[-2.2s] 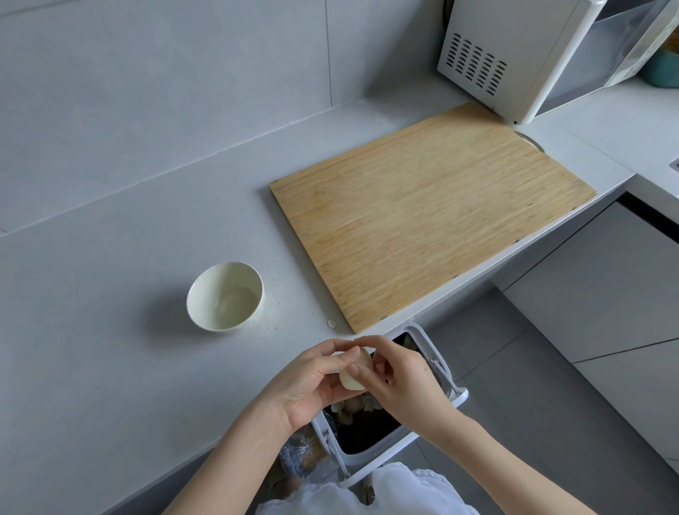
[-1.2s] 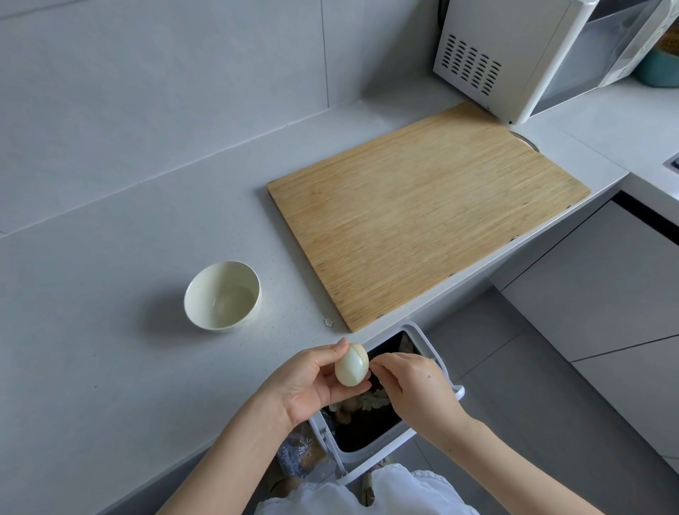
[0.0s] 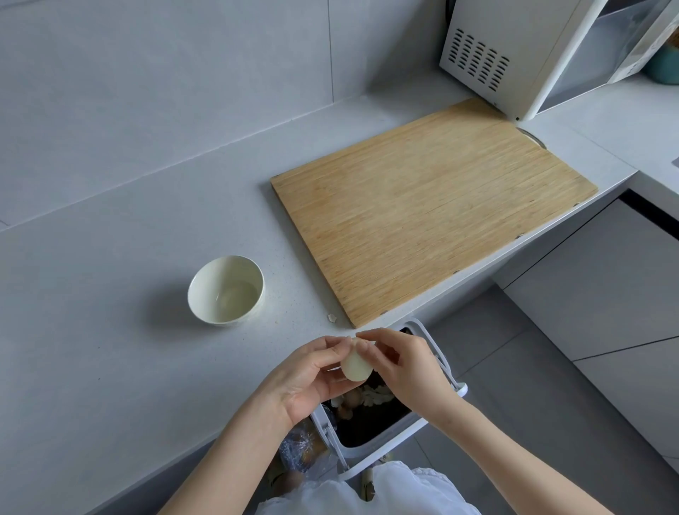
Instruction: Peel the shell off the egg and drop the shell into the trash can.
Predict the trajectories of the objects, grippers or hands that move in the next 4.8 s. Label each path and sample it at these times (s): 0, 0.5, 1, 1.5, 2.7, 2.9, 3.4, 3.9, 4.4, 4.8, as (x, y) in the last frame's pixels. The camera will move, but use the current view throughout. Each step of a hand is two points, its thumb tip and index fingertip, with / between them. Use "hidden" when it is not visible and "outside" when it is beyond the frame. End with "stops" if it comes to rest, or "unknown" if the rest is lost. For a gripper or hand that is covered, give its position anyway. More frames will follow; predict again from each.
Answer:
left hand: (353, 341)/(358, 344) (354, 345)/(360, 346) (348, 332)/(364, 336) (355, 332)/(374, 335) (348, 329)/(362, 337) (351, 331)/(358, 338) (356, 330)/(372, 341) (362, 326)/(378, 337) (353, 332)/(361, 341) (356, 335)/(366, 341)
right hand: (353, 339)/(351, 335) (364, 336)/(357, 336) (371, 336)/(364, 342) (360, 335)/(349, 327) (382, 340)/(367, 333) (372, 343)/(377, 357) (359, 353)/(348, 330) (373, 326)/(368, 329) (393, 346)/(369, 338) (358, 350)/(351, 334)

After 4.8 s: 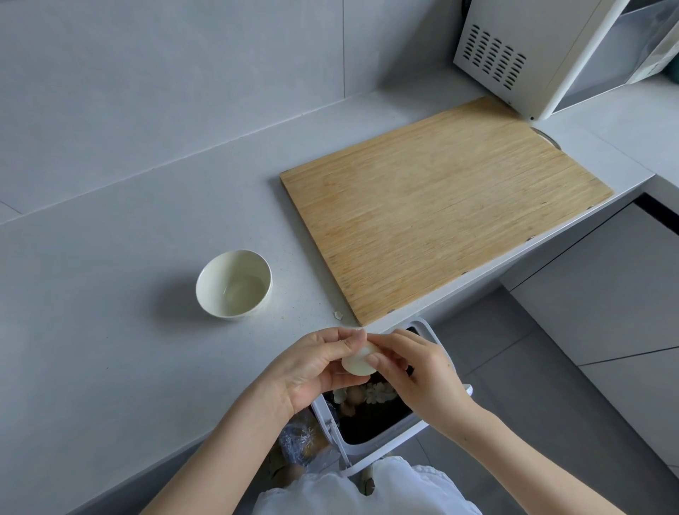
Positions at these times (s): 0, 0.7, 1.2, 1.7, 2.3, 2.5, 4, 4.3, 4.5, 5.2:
boiled egg: (361, 357) (363, 361) (358, 360) (367, 355) (372, 351) (373, 348) (371, 354) (370, 348) (368, 347) (364, 350)
left hand: (364, 334)/(373, 340) (372, 339)/(365, 341) (366, 338)/(369, 337) (366, 336)/(372, 333) (370, 342)/(374, 330) (372, 339)/(379, 325) (371, 334)/(383, 341) (370, 330)/(381, 335) stops
right hand: (366, 349)/(359, 332) (387, 343)/(376, 349) (360, 355)/(365, 356) (384, 326)/(381, 355) (387, 335)/(375, 334) (378, 338)/(370, 331) (377, 330)/(382, 346) (393, 334)/(381, 329) (388, 343)/(373, 343) (369, 345)/(365, 331)

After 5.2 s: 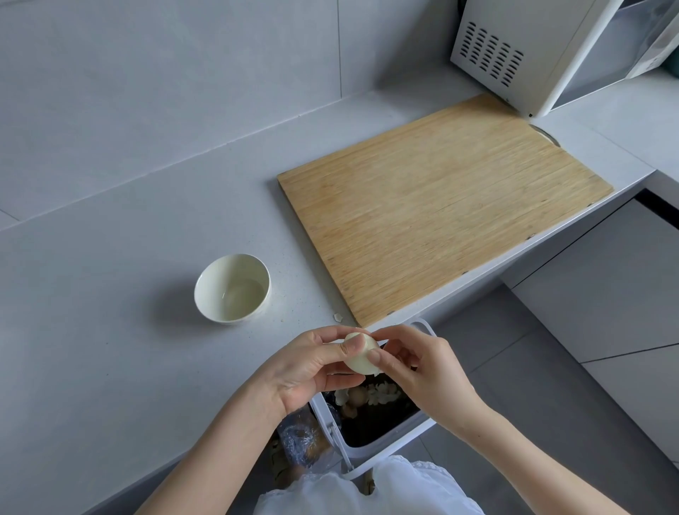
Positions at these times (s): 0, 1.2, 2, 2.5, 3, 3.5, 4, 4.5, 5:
boiled egg: (363, 354) (367, 352) (359, 350) (363, 349) (366, 346) (365, 347) (356, 335) (361, 336) (372, 344)
large eggshell piece: hidden (403, 328) (378, 389) (378, 389) (378, 389) (378, 389) (378, 389) hidden hidden
left hand: (363, 338)/(375, 337) (364, 359)/(370, 333) (361, 355)/(368, 335) (365, 351)/(373, 332) (366, 355)/(371, 332) (364, 365)/(371, 321) (352, 318)/(368, 323) (353, 314)/(374, 333) (374, 317)/(384, 340)
right hand: (368, 350)/(364, 335) (418, 314)/(398, 341) (386, 346)/(381, 352) (378, 332)/(370, 331) (389, 336)/(378, 336) (386, 333)/(375, 342) (395, 350)/(385, 349) (369, 352)/(370, 333) (365, 361)/(365, 332)

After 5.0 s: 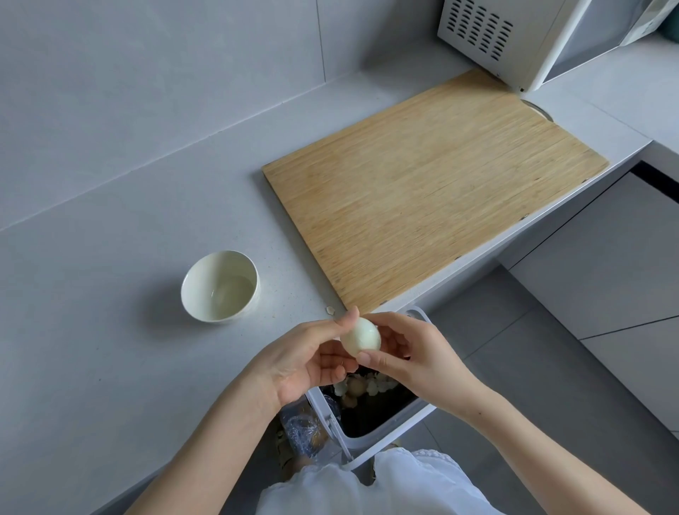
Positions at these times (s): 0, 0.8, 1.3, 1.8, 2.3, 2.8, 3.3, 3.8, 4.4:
boiled egg: (361, 338) (363, 344) (363, 348) (358, 345) (354, 338) (354, 338) (344, 338) (346, 350) (347, 345)
left hand: (361, 311)/(374, 333) (367, 325)/(380, 339) (365, 334)/(379, 343) (362, 338)/(371, 334) (353, 348)/(364, 325) (353, 340)/(356, 319) (339, 355)/(346, 319) (350, 368)/(354, 331) (356, 366)/(353, 317)
right hand: (353, 356)/(353, 326) (366, 333)/(362, 341) (361, 343)/(358, 345) (379, 320)/(347, 324) (385, 339)/(361, 319) (371, 324)/(374, 334) (374, 346)/(380, 360) (378, 333)/(379, 360) (367, 355)/(375, 373)

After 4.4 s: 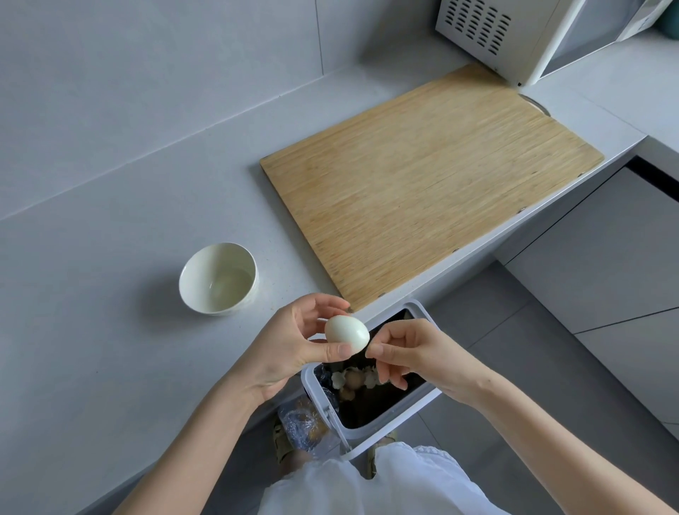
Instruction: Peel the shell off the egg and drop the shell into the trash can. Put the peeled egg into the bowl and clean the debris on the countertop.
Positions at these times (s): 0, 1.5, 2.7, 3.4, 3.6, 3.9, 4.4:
boiled egg: (347, 334) (243, 274) (226, 270) stops
left hand: (356, 354)/(353, 307) (257, 282)/(245, 264) (266, 325)/(268, 328) (297, 378)/(284, 368) (273, 374)/(277, 381) (284, 373)/(283, 378) (310, 356)/(305, 353)
right hand: (366, 344)/(374, 363) (353, 305)/(349, 311) (335, 296)/(336, 301) (376, 318)/(376, 324) (385, 326)/(384, 332) (382, 335)/(380, 339) (380, 358)/(381, 359)

